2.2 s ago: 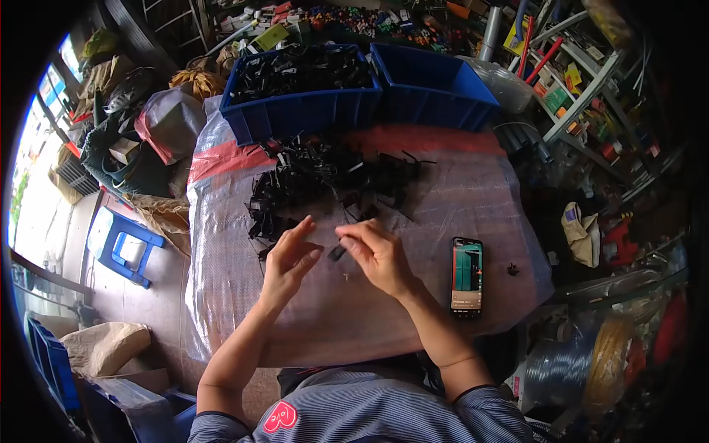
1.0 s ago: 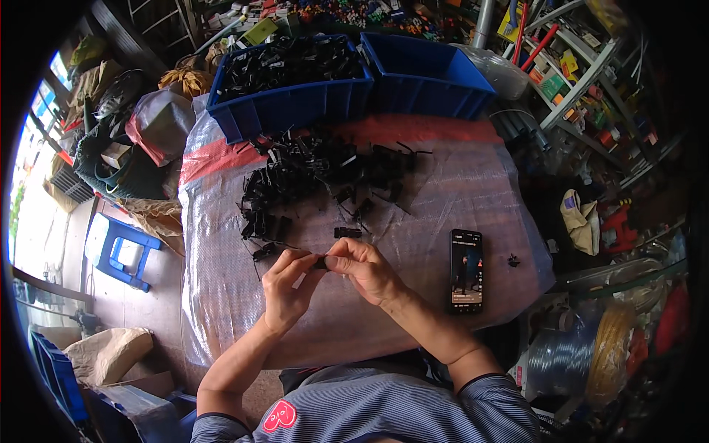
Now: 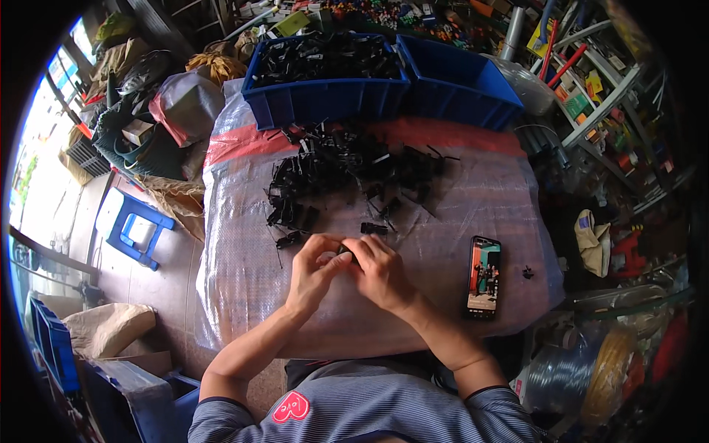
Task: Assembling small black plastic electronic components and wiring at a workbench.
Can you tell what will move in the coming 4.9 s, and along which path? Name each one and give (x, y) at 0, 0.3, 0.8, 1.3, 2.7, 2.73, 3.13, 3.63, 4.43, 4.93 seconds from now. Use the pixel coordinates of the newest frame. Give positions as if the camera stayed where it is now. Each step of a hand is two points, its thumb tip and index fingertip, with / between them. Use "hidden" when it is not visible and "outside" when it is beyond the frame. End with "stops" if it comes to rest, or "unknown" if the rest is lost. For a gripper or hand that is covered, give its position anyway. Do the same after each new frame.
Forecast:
small black wired component: (342, 251) (311, 238) hidden hidden hidden hidden hidden hidden hidden hidden
small black wired component: (374, 228) (365, 232) (356, 252) (347, 249) (343, 248) (343, 248) (345, 247) (324, 267) (324, 263) hidden
small black wired component: (387, 207) (387, 207) (387, 207) (387, 207) (387, 207) (387, 207) (387, 207) (361, 235) (351, 251) (345, 246)
left hand: (348, 257)/(343, 248) (318, 246)/(309, 233) (348, 258)/(342, 253) (351, 261)/(348, 247) (348, 250)/(347, 255) (348, 251)/(347, 255) (347, 250)/(342, 249) (335, 245)/(338, 231) (349, 260)/(343, 249) (334, 243)/(333, 243)
right hand: (351, 261)/(351, 241) (375, 245)/(372, 231) (379, 239)/(372, 227) (359, 255)/(355, 246) (355, 261)/(350, 240) (354, 261)/(350, 240) (349, 258)/(348, 236) (372, 233)/(372, 225) (360, 250)/(357, 245) (355, 265)/(348, 244)

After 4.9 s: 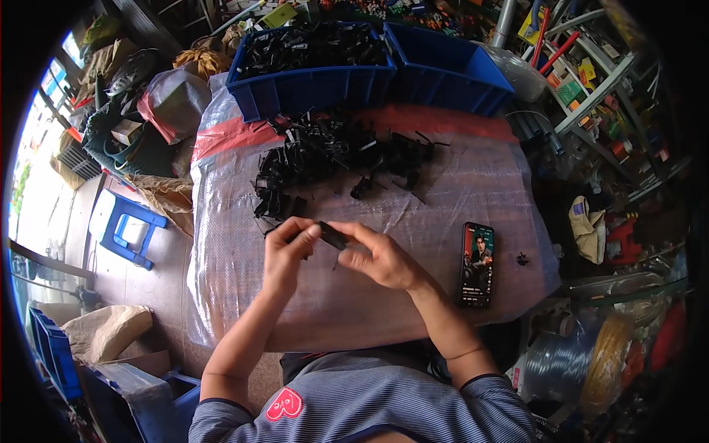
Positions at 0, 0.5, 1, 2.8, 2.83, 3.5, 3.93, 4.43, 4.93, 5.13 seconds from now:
small black wired component: (332, 235) (341, 243) (306, 230) hidden hidden hidden hidden hidden hidden hidden
small black wired component: (362, 188) (362, 188) hidden (335, 235) (338, 237) (326, 205) hidden hidden hidden hidden
left hand: (322, 232)/(321, 232) (336, 239)/(337, 242) (300, 220)/(295, 221) (317, 230)/(320, 230) (321, 233)/(324, 234) (314, 195)/(312, 197) (322, 16)/(322, 14) (300, 233)/(299, 200) (310, 246)/(315, 227) (316, 240)/(325, 216)
right hand: (343, 254)/(336, 233) (343, 252)/(340, 229) (367, 206)/(351, 190) (336, 263)/(333, 229) (338, 259)/(335, 227) (350, 241)/(346, 209) (352, 248)/(350, 222) (363, 242)/(359, 225) (429, 255)/(439, 227) (462, 293)/(500, 261)

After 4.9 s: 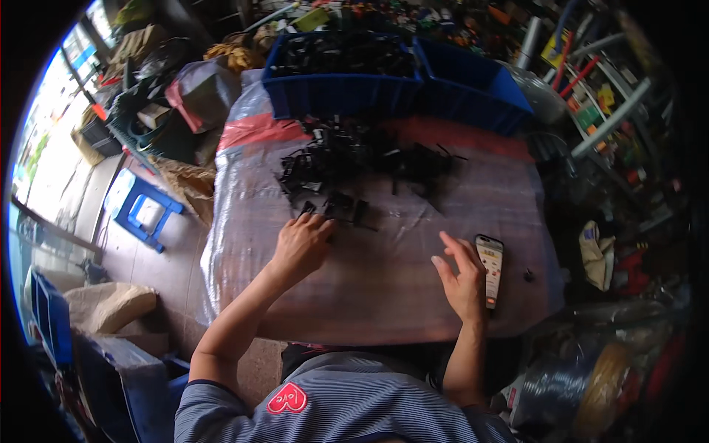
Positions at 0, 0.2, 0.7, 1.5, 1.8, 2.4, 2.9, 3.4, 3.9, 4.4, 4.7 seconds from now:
black smartphone: (490, 272) (486, 272) (467, 238) stops
small black wired component: hidden (331, 225) (352, 212) (342, 207) (339, 207) (355, 225) (356, 223) (362, 236) (328, 213) hidden hidden
small black wired component: hidden hidden (405, 211) (405, 211) (405, 211) (405, 211) (405, 211) (405, 211) (386, 215) (366, 218) (363, 223)
left hand: (326, 242)/(333, 224) (334, 237)/(344, 214) (353, 228)/(360, 207) (332, 206)/(341, 198) (333, 211)/(341, 202) (356, 236)/(354, 224) (347, 227)/(344, 216) (361, 238)/(358, 233) (319, 214)/(320, 207) (349, 222)/(353, 212) (357, 229)/(358, 210)
right hand: (440, 261)/(452, 235) (468, 303)/(508, 274) (453, 270)/(486, 238) (421, 255)/(425, 235) (388, 223)/(393, 200) (366, 229)/(364, 220) (359, 239)/(359, 217) (362, 244)/(362, 222) (390, 227)/(395, 209) (375, 224)/(374, 208) (369, 230)/(371, 212)

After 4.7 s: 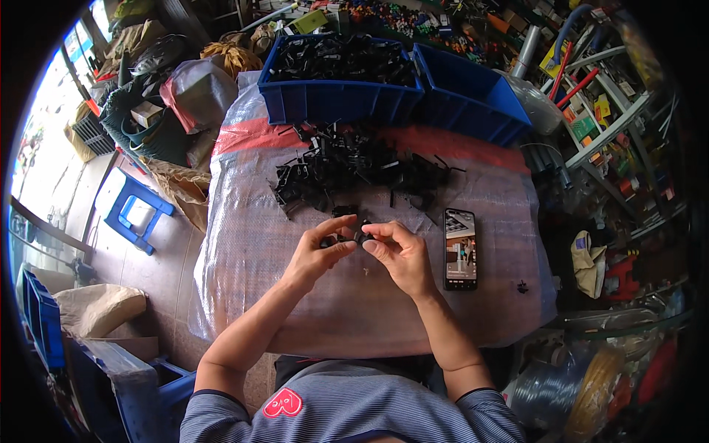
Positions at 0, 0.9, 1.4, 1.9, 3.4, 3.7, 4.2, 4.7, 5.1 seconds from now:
small black wired component: (360, 237) (359, 246) (358, 246) (357, 241) (328, 244) hidden hidden hidden hidden
small black wired component: hidden (345, 218) (345, 218) (345, 218) (366, 239) (351, 241) (350, 239) (353, 243) (315, 222)
left hand: (354, 243)/(354, 222) (357, 257)/(358, 241) (348, 236)/(347, 242) (357, 247)/(351, 243) (355, 244)/(351, 242) (354, 250)/(348, 237) (340, 230)/(338, 236) (356, 247)/(350, 244) (306, 211)/(307, 208)
right hand: (367, 244)/(369, 226) (369, 245)/(366, 243) (354, 260)/(358, 228) (359, 253)/(360, 234) (381, 230)/(381, 216) (364, 243)/(359, 237) (349, 271)/(353, 234) (355, 256)/(357, 236) (351, 249)/(352, 230)

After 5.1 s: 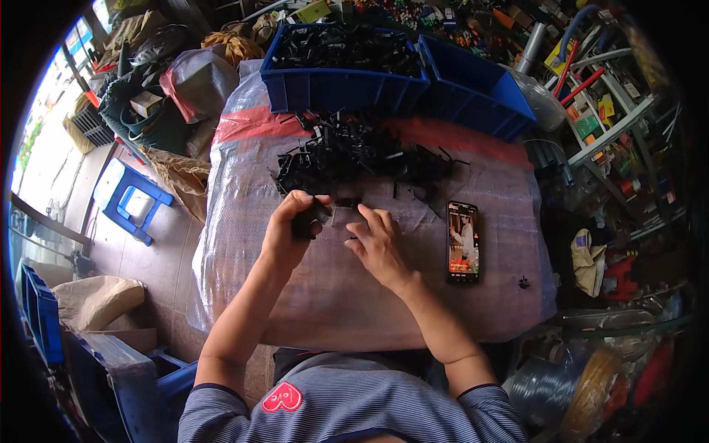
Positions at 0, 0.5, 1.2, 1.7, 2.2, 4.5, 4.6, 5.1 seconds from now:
small black wired component: (372, 220) (374, 226) (360, 233) (363, 233) (362, 242) hidden hidden hidden
small black wired component: (348, 202) (348, 202) (348, 202) (348, 202) (348, 202) (374, 237) (385, 233) (380, 235)
left hand: (307, 201)/(308, 198) (345, 225)/(348, 214) (358, 245)/(355, 229) (355, 240)/(349, 228) (355, 249)/(355, 235) (319, 6)/(315, 12) (328, 20)/(325, 23) (364, 245)/(367, 231)
right hand: (352, 241)/(353, 221) (397, 212)/(386, 210) (371, 230)/(365, 226) (376, 227)/(373, 224) (371, 235)/(368, 235) (363, 244)/(368, 232) (368, 240)/(374, 227) (382, 238)/(392, 218)

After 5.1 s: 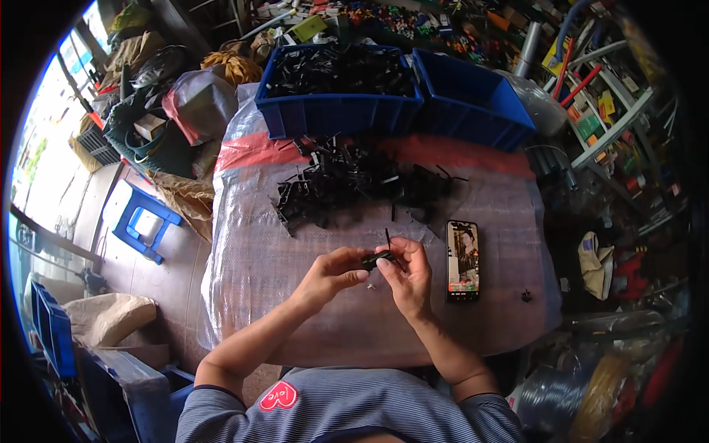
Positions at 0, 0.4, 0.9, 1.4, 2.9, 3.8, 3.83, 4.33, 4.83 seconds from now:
small black wired component: (378, 260) (371, 268) (362, 272) (361, 267) (334, 264) hidden hidden hidden hidden
small black wired component: hidden hidden hidden hidden (359, 260) (363, 274) (363, 274) (359, 270) (358, 264)
left hand: (363, 269)/(367, 254) (362, 275)/(360, 268) (362, 279)/(360, 267) (351, 259)/(350, 261) (359, 272)/(362, 242) (356, 271)/(353, 263) (355, 271)/(352, 264) (360, 278)/(358, 266) (351, 260)/(348, 262)
right hand: (381, 262)/(390, 242) (382, 256)/(385, 242) (373, 267)/(370, 266) (361, 280)/(363, 253) (368, 258)/(369, 244) (367, 261)/(366, 251) (368, 260)/(368, 251) (371, 265)/(367, 262) (359, 278)/(362, 251)

